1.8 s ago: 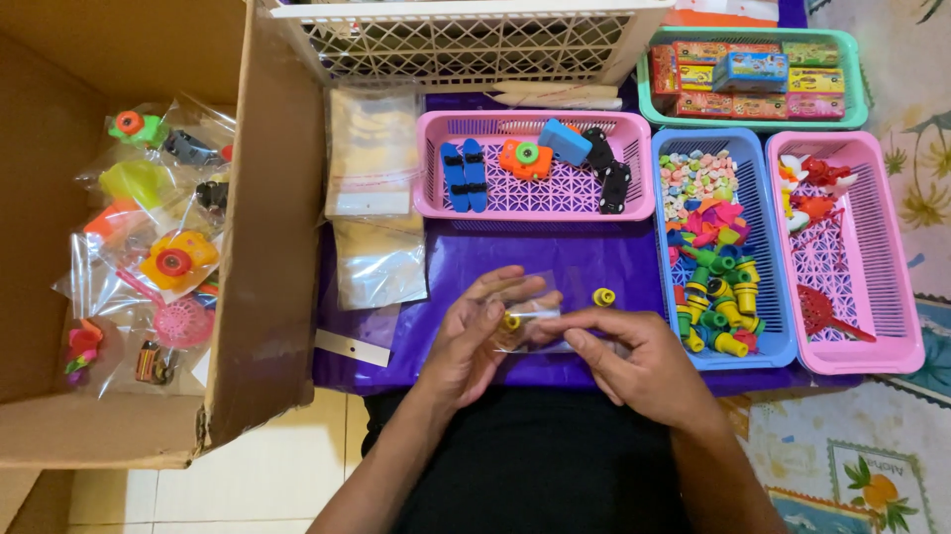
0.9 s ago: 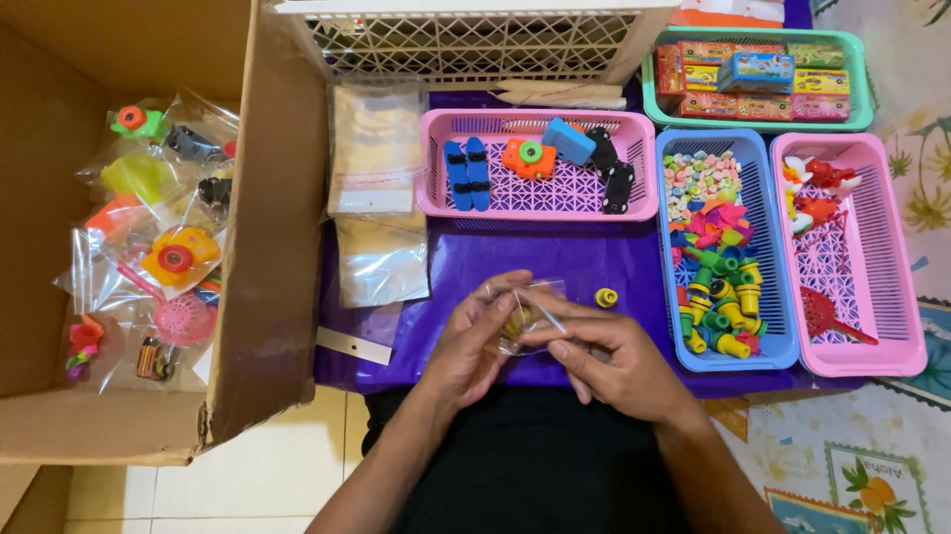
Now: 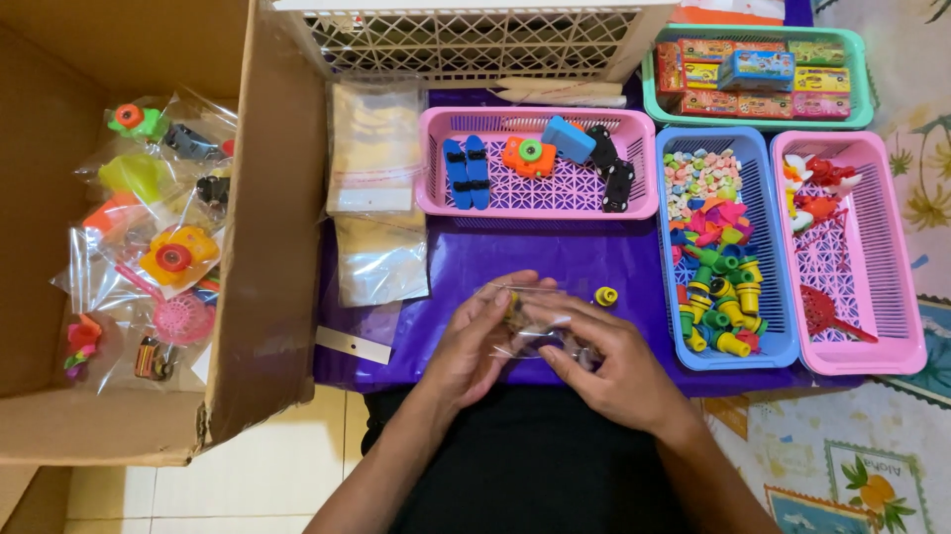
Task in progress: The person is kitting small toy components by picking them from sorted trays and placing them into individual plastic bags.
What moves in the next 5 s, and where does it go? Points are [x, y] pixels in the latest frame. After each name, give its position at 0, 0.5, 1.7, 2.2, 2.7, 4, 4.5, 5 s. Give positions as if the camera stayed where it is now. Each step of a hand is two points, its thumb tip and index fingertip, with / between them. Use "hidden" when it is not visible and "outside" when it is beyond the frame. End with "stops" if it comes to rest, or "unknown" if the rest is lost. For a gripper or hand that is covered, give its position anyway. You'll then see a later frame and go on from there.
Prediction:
small clear plastic bag: [532, 322] [531, 324] [523, 306] [518, 304] [527, 312] [531, 318] stops
yellow toy peg with green rim: [513, 307] [506, 312] [492, 290] [493, 292] [498, 297] stops
yellow toy peg with dark stripes: [606, 295] [606, 295] [592, 293] [558, 305] [556, 325] [524, 312] [514, 338] [506, 330]
left hand: [506, 290]/[533, 273] [499, 290]/[531, 275] [490, 288]/[515, 254] [492, 296]/[516, 260] [494, 294]/[520, 260] [498, 287]/[529, 265] stops
right hand: [540, 346]/[522, 313] [567, 341]/[548, 304] [588, 302]/[601, 286] [570, 310]/[582, 306] [573, 334]/[561, 302] [561, 318]/[539, 286] [564, 332]/[539, 301] [558, 343]/[527, 301]

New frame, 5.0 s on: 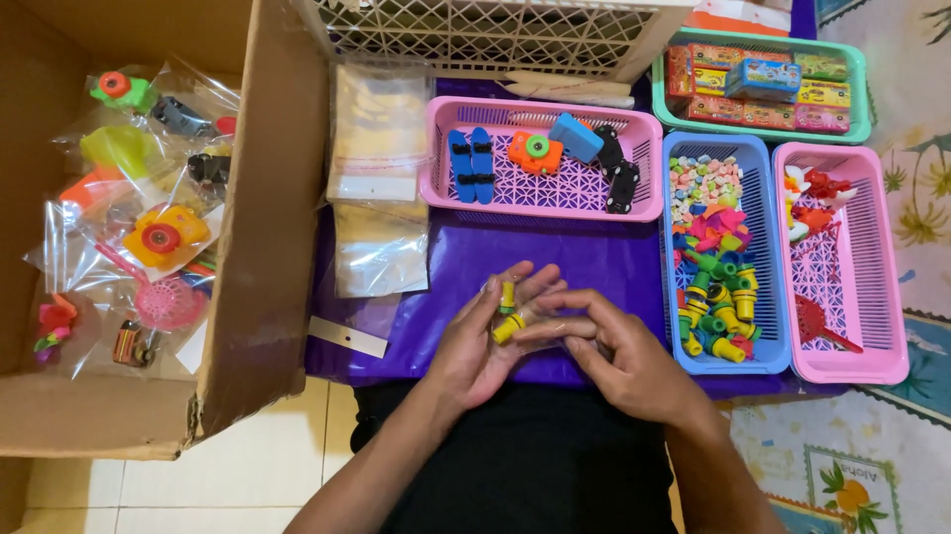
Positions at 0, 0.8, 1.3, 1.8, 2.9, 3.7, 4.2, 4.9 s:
small clear plastic bag: [532, 319] [539, 312] [561, 311] [564, 299] [570, 271] [569, 286] [562, 276] [563, 274]
yellow toy peg with green rim: [507, 297] [513, 294] [534, 292] [537, 299] [528, 285] [541, 311] [533, 304] [530, 299]
yellow toy peg with dark stripes: [508, 328] [515, 330] [534, 328] [560, 326] [568, 303] stops
left hand: [497, 280]/[530, 265] [499, 278]/[534, 262] [523, 299]/[539, 282] [529, 302]/[534, 290] [503, 277]/[515, 275] [543, 295]/[543, 283] [538, 306]/[532, 279] [548, 312]/[541, 282]
right hand: [563, 343]/[534, 300] [563, 347]/[538, 336] [570, 338]/[558, 334] [596, 329]/[583, 317] [575, 318]/[586, 322] [587, 307]/[589, 302] [580, 303]/[578, 290] [569, 313]/[574, 277]

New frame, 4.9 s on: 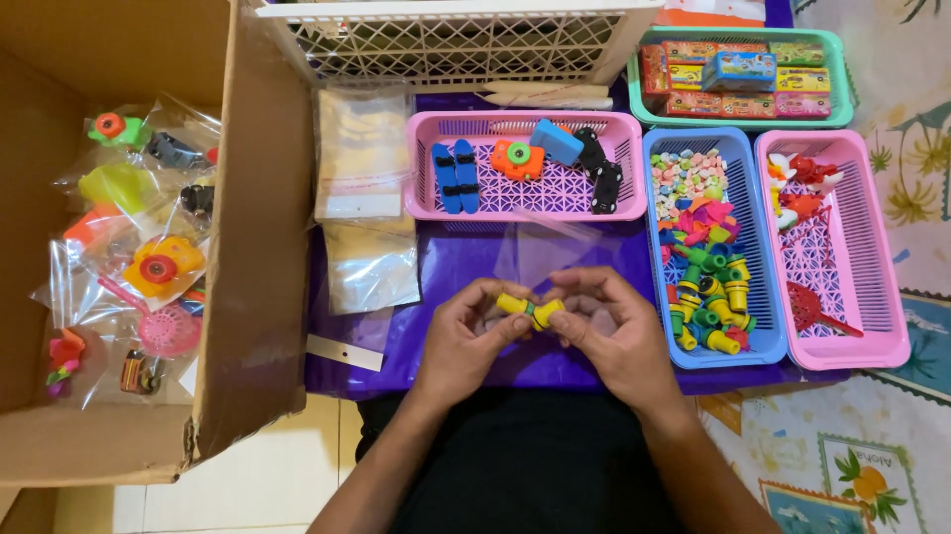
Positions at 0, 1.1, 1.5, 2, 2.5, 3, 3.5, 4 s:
small clear plastic bag: [544, 279] [548, 316] [548, 327] [548, 326] [561, 329] [557, 331] [551, 317] [513, 310]
yellow toy peg with green rim: [513, 306] [514, 322] [520, 329] [519, 323] [526, 321] [527, 315] [519, 307] [482, 302]
yellow toy peg with dark stripes: [547, 313] [541, 333] [538, 338] [535, 331] [533, 332] [531, 334] [527, 323] [495, 317]
left hand: [531, 317]/[523, 287] [526, 341]/[536, 298] [529, 345]/[539, 306] [533, 340]/[533, 308] [541, 340]/[535, 309] [538, 358]/[532, 300] [530, 341]/[526, 302] [512, 332]/[504, 302]
right hand: [551, 317]/[555, 281] [585, 302]/[569, 329] [548, 348]/[551, 340] [541, 347]/[531, 325] [531, 350]/[528, 332] [539, 349]/[539, 334] [541, 331]/[539, 323] [587, 303]/[558, 303]

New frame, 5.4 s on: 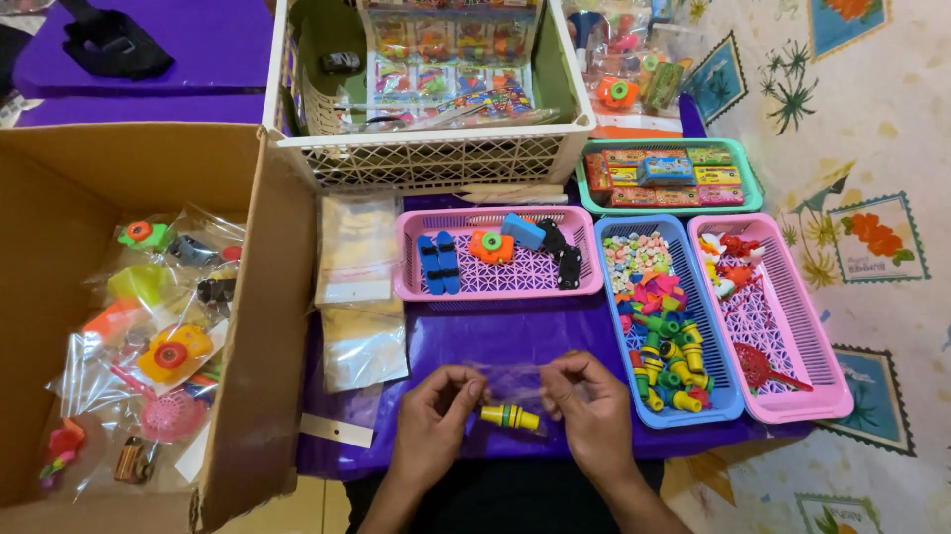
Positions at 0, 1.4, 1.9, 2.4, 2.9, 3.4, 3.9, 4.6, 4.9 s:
small clear plastic bag: [513, 399] [510, 412] [513, 412] [510, 409] [515, 412] [517, 409] [507, 418] stops
yellow toy peg with green rim: [495, 415] [495, 429] [494, 431] [494, 436] [499, 447] [501, 443] stops
yellow toy peg with dark stripes: [525, 420] [509, 434] [510, 436] [525, 435] [529, 446] [529, 441] stops
left hand: [478, 383]/[485, 386] [505, 397]/[505, 389] [506, 392]/[509, 376] [483, 377]/[488, 372] [486, 397]/[464, 356] [487, 398]/[478, 383] [481, 408]/[488, 384] [479, 411]/[487, 393] [479, 408]/[485, 392]
right hand: [544, 370]/[545, 380] [520, 390]/[520, 375] [527, 366]/[530, 372] [535, 393]/[534, 377] [538, 400]/[547, 378] [535, 398]/[548, 378] [486, 375]/[476, 366] [478, 368]/[483, 374] [485, 366]/[487, 365]

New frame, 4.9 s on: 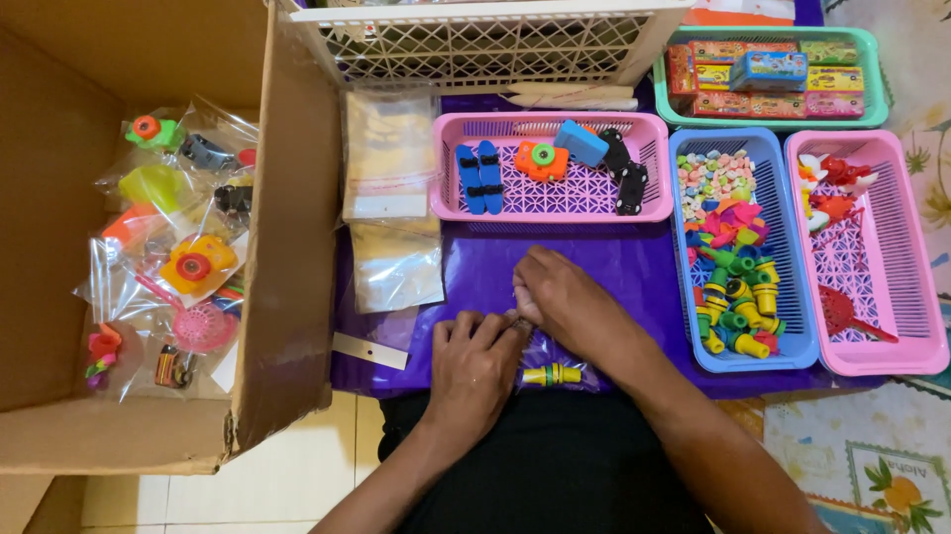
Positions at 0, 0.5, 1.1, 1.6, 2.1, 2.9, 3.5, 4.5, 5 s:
thin clear adhesive backing strip: hidden hidden [526, 307] [572, 294] [627, 277] [521, 106] hidden hidden hidden
left hand: [516, 341]/[524, 325] [518, 341]/[522, 327] [522, 340]/[525, 333] [520, 342]/[530, 331] [522, 343]/[530, 333] [513, 343]/[521, 325] [520, 340]/[527, 322] [524, 326]/[520, 281] [523, 324]/[521, 281]
right hand: [523, 296]/[527, 296] [516, 310]/[511, 293] [520, 292]/[527, 291] [607, 276]/[613, 279] [662, 255]/[666, 256] [550, 55]/[546, 62] [627, 107]/[606, 100] [563, 323]/[565, 288] [563, 323]/[561, 296]

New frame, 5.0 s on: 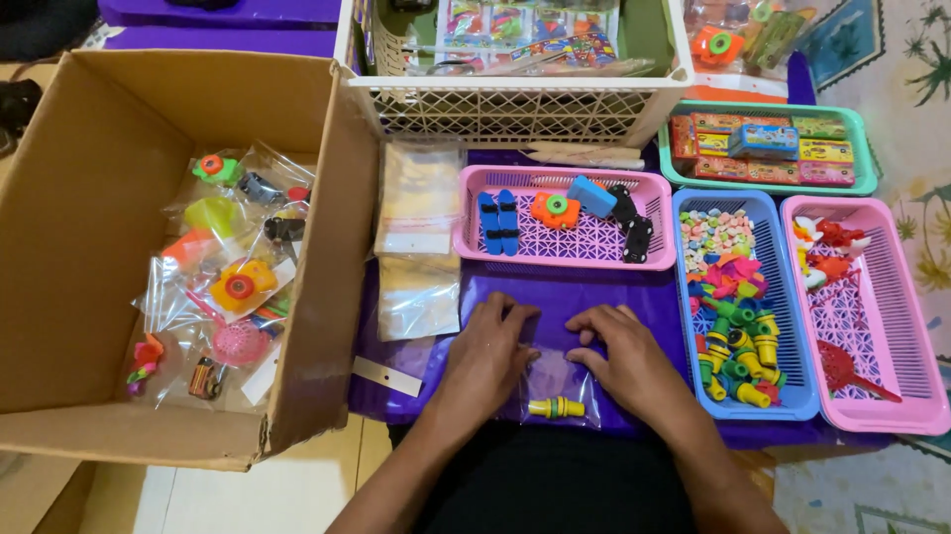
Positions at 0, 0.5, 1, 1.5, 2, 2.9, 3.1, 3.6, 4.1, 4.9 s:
left hand: [534, 356]/[534, 316] [541, 350]/[538, 335] [540, 344]/[540, 332] [538, 345]/[541, 336] [538, 346]/[539, 341] [527, 354]/[537, 347] [529, 354]/[535, 349] [529, 356]/[533, 348] [517, 368]/[532, 346] [521, 342]/[553, 309]
right hand: [572, 358]/[571, 332] [579, 350]/[577, 339] [581, 351]/[575, 340] [584, 353]/[579, 342] [587, 354]/[582, 344] [594, 347]/[581, 345] [594, 352]/[580, 346] [595, 356]/[580, 346] [611, 371]/[580, 343] [616, 195]/[588, 177]

